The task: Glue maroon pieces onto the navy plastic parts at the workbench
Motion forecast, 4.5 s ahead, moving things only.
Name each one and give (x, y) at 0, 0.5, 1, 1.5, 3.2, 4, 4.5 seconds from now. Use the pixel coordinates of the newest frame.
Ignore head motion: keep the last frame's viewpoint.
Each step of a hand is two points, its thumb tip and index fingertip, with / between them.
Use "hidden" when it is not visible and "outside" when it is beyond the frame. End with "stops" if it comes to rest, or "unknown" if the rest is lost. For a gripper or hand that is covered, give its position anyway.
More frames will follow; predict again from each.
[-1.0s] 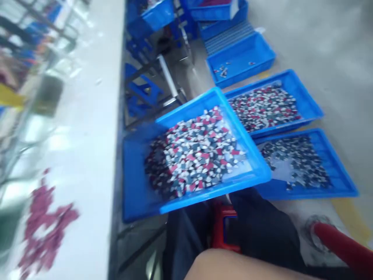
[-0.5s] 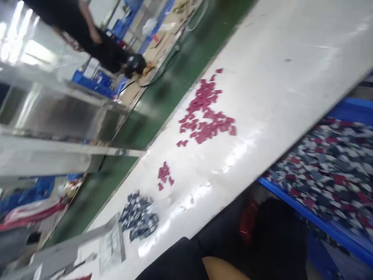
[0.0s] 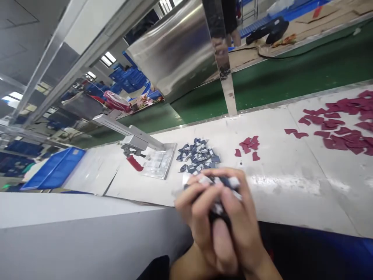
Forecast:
first handful of navy and white plastic parts: (214, 191) (194, 166) (194, 164) hidden hidden hidden hidden
left hand: (216, 211)/(217, 185) (190, 173)/(194, 162) (182, 158)/(178, 150) outside outside outside outside
right hand: (209, 186)/(199, 175) (197, 168)/(193, 159) (196, 162)/(197, 151) outside outside outside outside

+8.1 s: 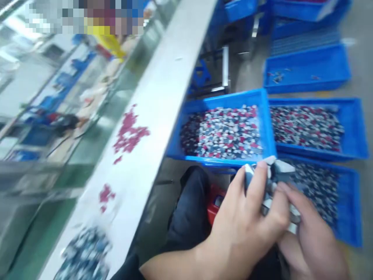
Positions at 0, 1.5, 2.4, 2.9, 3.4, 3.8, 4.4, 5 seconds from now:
second handful of navy and white plastic parts: (273, 185) outside outside hidden hidden hidden hidden hidden
navy and white plastic part: hidden hidden hidden (76, 275) (114, 232) (114, 232) (113, 231) (117, 234)
navy and white plastic part: hidden hidden hidden hidden (115, 231) (120, 222) (112, 224) (103, 225)
left hand: (271, 205)/(282, 200) outside outside outside (109, 269)/(100, 278) (112, 263)/(114, 260) (120, 254)/(119, 253) (119, 248)/(108, 239)

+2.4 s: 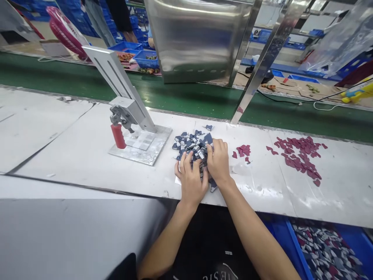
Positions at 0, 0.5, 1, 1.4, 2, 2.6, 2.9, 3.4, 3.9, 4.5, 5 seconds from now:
translucent glue bottle: (240, 169) (240, 169) (240, 169) (240, 169) (240, 169) (240, 169) (240, 169) (253, 168) (281, 202) (272, 200) (275, 203)
navy and white plastic part: hidden (243, 186) (244, 182) (244, 182) (244, 181) (246, 189) (244, 192) stops
navy and white plastic part: hidden hidden (253, 189) (260, 193) (263, 190) (266, 187) stops
left hand: (202, 168)/(201, 161) (217, 183)/(217, 176) (212, 182)/(207, 177) (222, 188)/(224, 189) (232, 196)/(241, 202) (232, 191)/(242, 182) (236, 196)/(240, 190) (240, 196)/(241, 194) (244, 197)/(242, 192) stops
right hand: (210, 144)/(206, 146) (243, 193)/(241, 200) (248, 189)/(248, 179) (260, 198)/(255, 185) (247, 186)/(242, 176) (247, 192)/(252, 201) (251, 203)/(250, 200) (247, 169)/(249, 165) (280, 198)/(277, 196) (270, 193)/(269, 197) (271, 196)/(271, 201)

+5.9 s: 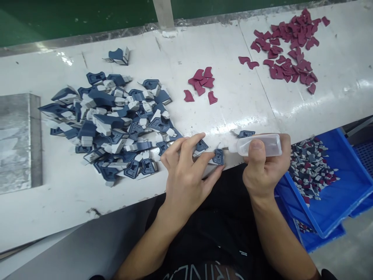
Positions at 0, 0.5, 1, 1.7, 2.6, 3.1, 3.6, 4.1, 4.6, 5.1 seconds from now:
translucent glue bottle: (259, 145) (259, 146) (260, 145) (270, 148) (292, 144) (305, 159) (323, 180) (275, 150) (261, 152) (268, 156)
navy and white plastic part: (217, 157) (217, 157) (218, 156) (221, 150) (221, 150) (236, 136) stops
navy and white plastic part: (201, 145) (201, 145) (201, 145) (201, 145) (201, 145) (198, 144) (205, 157) (220, 150) (220, 157) (220, 156)
left hand: (219, 162)/(214, 157) (219, 162)/(212, 158) (220, 161)/(212, 157) (224, 155)/(217, 153) (224, 154)/(216, 152) (204, 147)/(197, 136) (209, 162)/(209, 151) (221, 159)/(221, 145) (222, 165)/(219, 148) (222, 166)/(219, 146)
right hand: (254, 138)/(256, 146) (253, 141)/(253, 145) (255, 140)/(253, 144) (266, 141)/(263, 146) (289, 134)/(279, 140) unknown

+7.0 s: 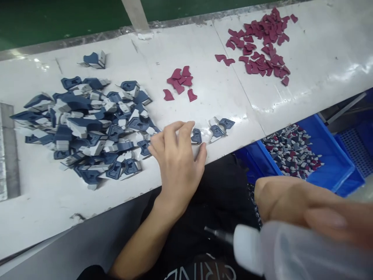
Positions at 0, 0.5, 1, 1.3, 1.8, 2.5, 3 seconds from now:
translucent glue bottle: hidden hidden (317, 158) (261, 140) (243, 137) (239, 140) (246, 137)
navy and white plastic part: (227, 123) (231, 124) (215, 158) (206, 159) (207, 149) stops
left hand: (200, 144)/(197, 126) (232, 130)/(230, 127) (214, 158)/(221, 142) (203, 165)/(204, 148) (214, 156)/(203, 150) (211, 154)/(203, 151) (211, 154)/(203, 151)

